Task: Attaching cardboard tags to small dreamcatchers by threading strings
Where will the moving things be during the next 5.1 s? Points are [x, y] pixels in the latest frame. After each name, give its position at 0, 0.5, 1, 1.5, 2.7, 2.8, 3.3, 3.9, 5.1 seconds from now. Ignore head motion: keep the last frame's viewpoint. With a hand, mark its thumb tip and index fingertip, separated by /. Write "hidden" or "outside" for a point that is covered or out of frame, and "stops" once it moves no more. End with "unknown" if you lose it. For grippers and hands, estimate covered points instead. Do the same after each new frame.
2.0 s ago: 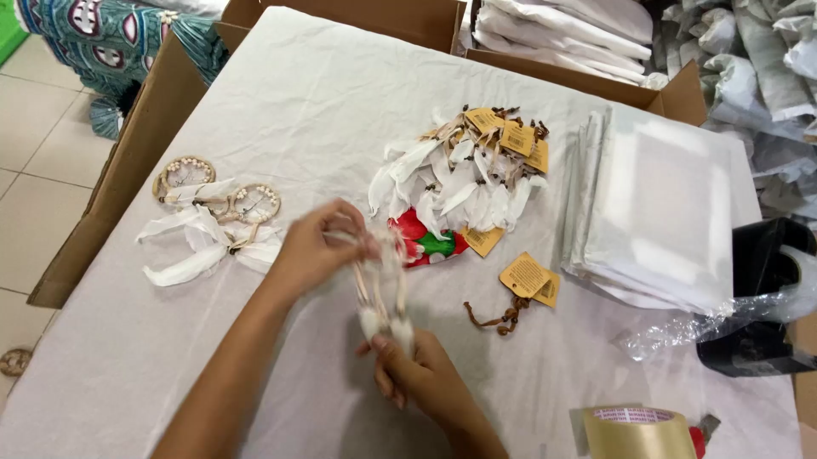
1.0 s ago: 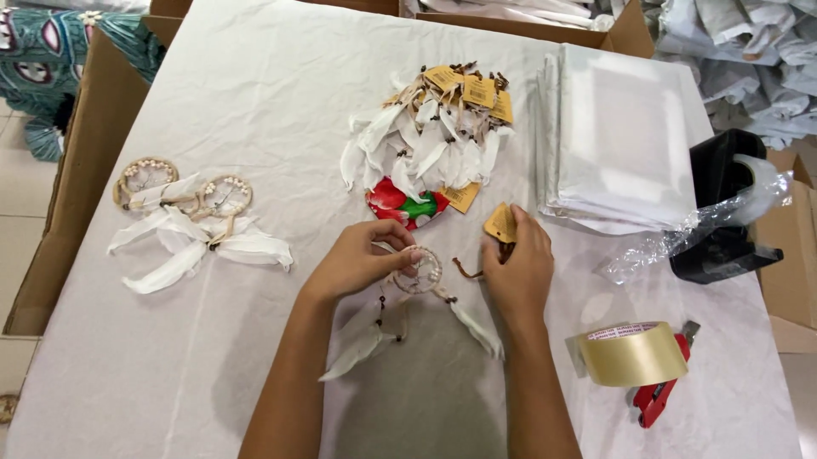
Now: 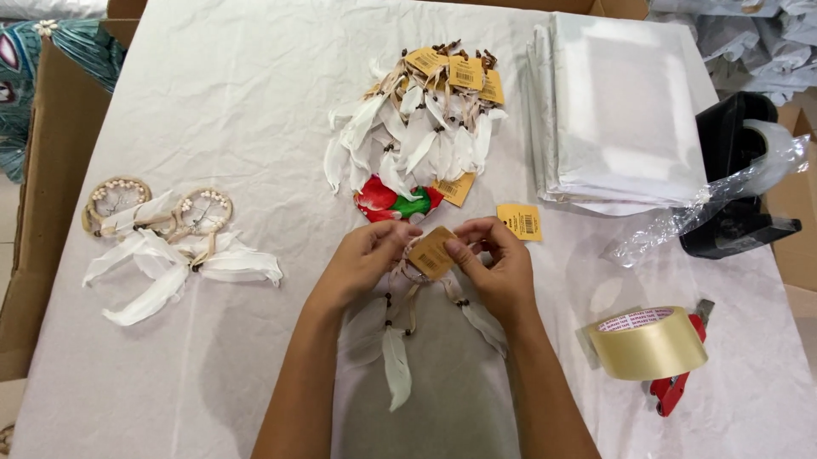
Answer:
yellow cardboard tag: [433, 252] [432, 262] [426, 265] [424, 268] [421, 265] [421, 266] [422, 266] [422, 274] [405, 260]
short brown string: [467, 271] [467, 271] [467, 271] [467, 271] [467, 271] [470, 271] [471, 231] [430, 239] [430, 240]
left hand: [407, 231]/[418, 232] [415, 219]/[428, 236] [420, 230]/[427, 245] [416, 230]/[424, 245] [412, 245]/[422, 234] [412, 246]/[421, 234] [415, 244]/[425, 232] [431, 248]/[431, 243] [413, 228]/[406, 233]
right hand: [447, 241]/[456, 229] [441, 246]/[450, 237] [432, 247]/[431, 243] [426, 248]/[429, 244] [491, 279]/[477, 256] [481, 281]/[476, 269] [473, 250]/[474, 239] [431, 265]/[440, 256] [445, 252]/[456, 244]

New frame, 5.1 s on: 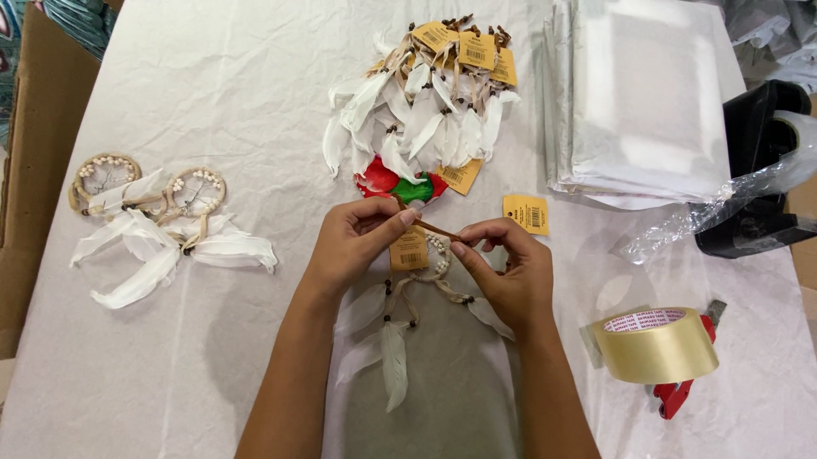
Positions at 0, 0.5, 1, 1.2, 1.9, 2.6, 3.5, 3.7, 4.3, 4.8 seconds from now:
small dreamcatcher with white feathers: [423, 283] [418, 288] [418, 288] [418, 288] [418, 288] [418, 288] [418, 288] [418, 288] [404, 305] [409, 308]
short brown string: [435, 229] [460, 238] [449, 246] [450, 245] [458, 243] [473, 232] [480, 233] [482, 230] [432, 238] [432, 243]
left hand: [418, 216]/[411, 221] [407, 207]/[392, 194] [443, 252]/[449, 240] [444, 249]/[446, 236] [440, 258]/[433, 239] [429, 253]/[425, 239] [400, 222]/[381, 227] [401, 225]/[393, 232] [417, 233]/[409, 227] [417, 262]/[402, 240]
right hand: [451, 243]/[463, 235] [457, 242]/[473, 239] [450, 244]/[454, 242] [449, 245]/[450, 236] [477, 230]/[477, 233] [520, 214]/[521, 222] [471, 224]/[463, 210] [474, 227]/[468, 214] [437, 252]/[430, 240] [435, 251]/[427, 241]

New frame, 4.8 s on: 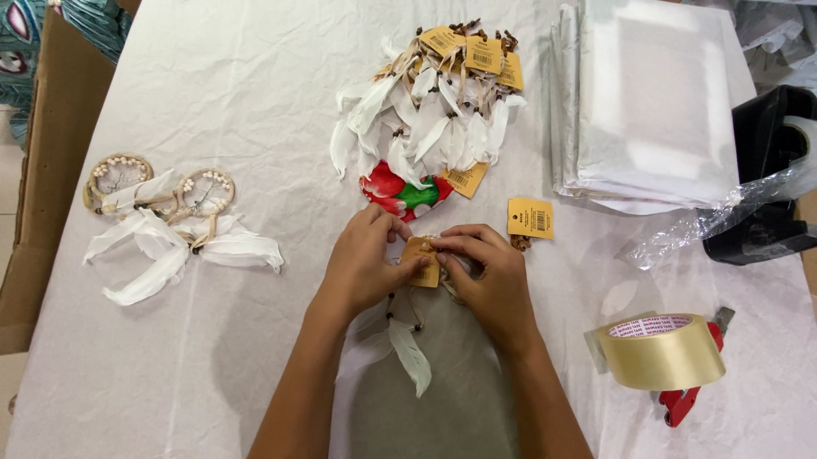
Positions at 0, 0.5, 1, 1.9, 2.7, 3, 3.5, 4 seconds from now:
small dreamcatcher with white feathers: [411, 309] [411, 299] [426, 291] [424, 291] [418, 296] stops
short brown string: [435, 245] [447, 239] [452, 221] [448, 229] [441, 236] stops
left hand: [421, 264]/[406, 241] [428, 255]/[415, 224] [420, 243]/[418, 223] [422, 245]/[422, 229] [426, 245]/[425, 226] stops
right hand: [439, 253]/[431, 242] [446, 242]/[445, 232] [496, 241]/[492, 227] [463, 244]/[463, 236] [441, 246]/[441, 235] [460, 239]/[447, 229] [449, 238]/[442, 233] [454, 242]/[449, 238]

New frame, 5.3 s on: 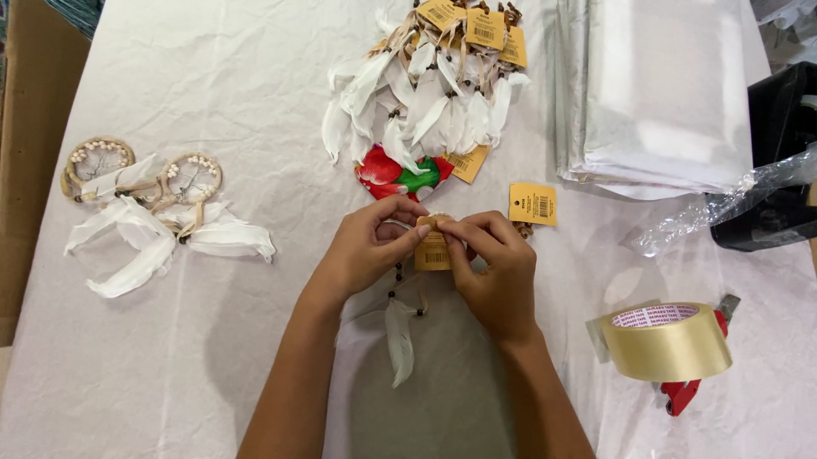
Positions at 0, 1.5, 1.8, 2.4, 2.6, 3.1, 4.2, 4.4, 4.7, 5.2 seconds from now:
small dreamcatcher with white feathers: [416, 287] [418, 280] [422, 270] [419, 272] [429, 265] [433, 261] [436, 262] [438, 262] [419, 270] [422, 273]
yellow cardboard tag: [433, 247] [437, 263] [440, 267] [439, 253] [442, 238] [462, 241] [450, 239] [453, 235] [426, 248] [437, 256]
short brown string: [438, 223] hidden hidden hidden hidden hidden [463, 222] [459, 221] [433, 230] [434, 225]
left hand: [426, 230]/[426, 210] [434, 255]/[433, 229] [431, 245]/[435, 233] [433, 240]/[428, 223] [428, 230]/[420, 215] [432, 230]/[428, 215] [434, 228]/[428, 215] [428, 220]/[421, 208] [414, 207]/[409, 201] [418, 206]/[413, 198]
right hand: [449, 229]/[440, 224] [444, 236]/[451, 217] [441, 246]/[449, 226] [438, 245]/[445, 221] [446, 232]/[456, 212] [438, 237]/[449, 206] [453, 231]/[464, 201] [470, 224]/[474, 200] [444, 229]/[447, 217] [459, 233]/[468, 205]

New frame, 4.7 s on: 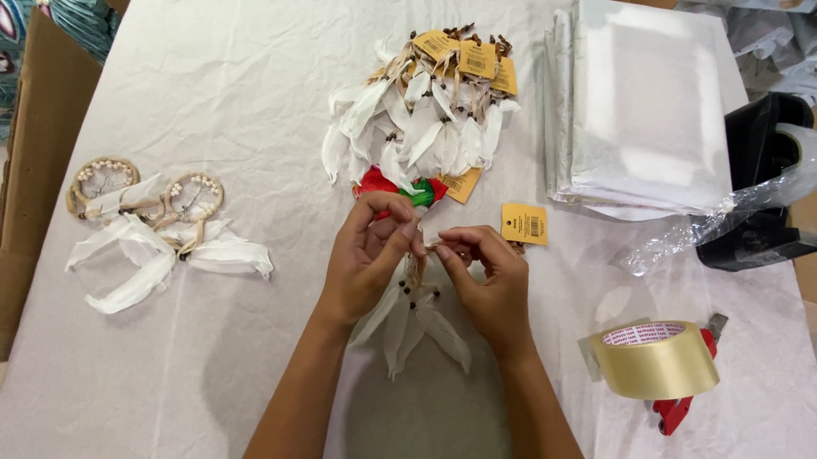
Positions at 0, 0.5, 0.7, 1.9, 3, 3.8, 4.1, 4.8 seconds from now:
small dreamcatcher with white feathers: [414, 286] [417, 288] [426, 289] [434, 300] [414, 302] stops
yellow cardboard tag: [420, 264] [431, 271] [441, 269] [447, 270] [433, 275] [436, 278] [436, 280] [429, 282]
short brown string: [428, 246] [428, 242] [439, 238] [440, 229] [432, 240] [424, 232] stops
left hand: [409, 224]/[405, 219] [413, 223]/[408, 216] [421, 224]/[414, 220] [431, 249]/[430, 232] [425, 240]/[430, 224] [424, 236]/[422, 223] [422, 233]/[423, 222] [428, 237]/[425, 224]
right hand: [438, 246]/[440, 234] [452, 249]/[461, 222] [452, 253]/[465, 226] [450, 245]/[453, 238] [445, 242]/[460, 230] [435, 249]/[454, 235] [429, 254]/[446, 240] [425, 255]/[439, 247]

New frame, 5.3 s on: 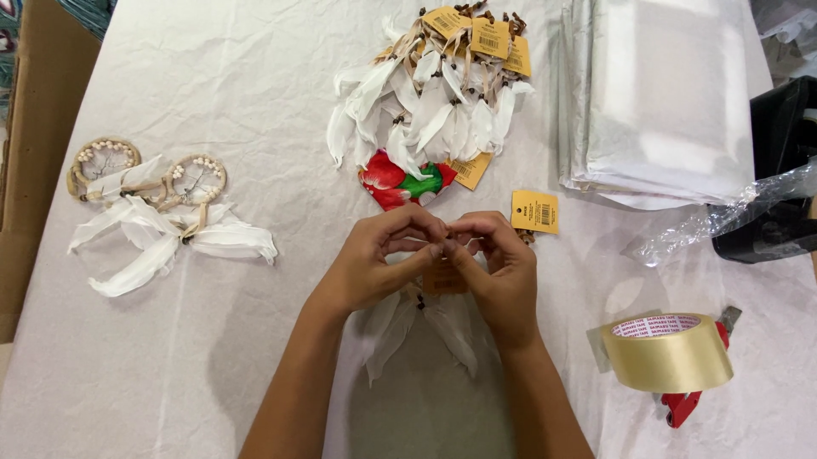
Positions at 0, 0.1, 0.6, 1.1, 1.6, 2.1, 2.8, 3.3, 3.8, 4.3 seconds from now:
yellow cardboard tag: [443, 275] [443, 277] [446, 286] [444, 286] [434, 284] [434, 280] [440, 283] [428, 279] [424, 281] [430, 281]
left hand: [444, 249]/[444, 237] [443, 249]/[445, 235] [441, 257]/[450, 247] [442, 247]/[448, 230] [449, 247]/[435, 238] [444, 235]/[448, 221] [438, 242]/[444, 230] [439, 224]/[461, 222] [449, 239]/[454, 236] [456, 245]/[462, 252]
right hand: [441, 240]/[449, 227] [444, 240]/[454, 230] [455, 242]/[458, 234] [451, 243]/[463, 235] [443, 245]/[459, 237] [444, 243]/[453, 232] [443, 238]/[445, 217] [452, 237]/[464, 228] [460, 239]/[466, 230] [476, 233]/[485, 224]

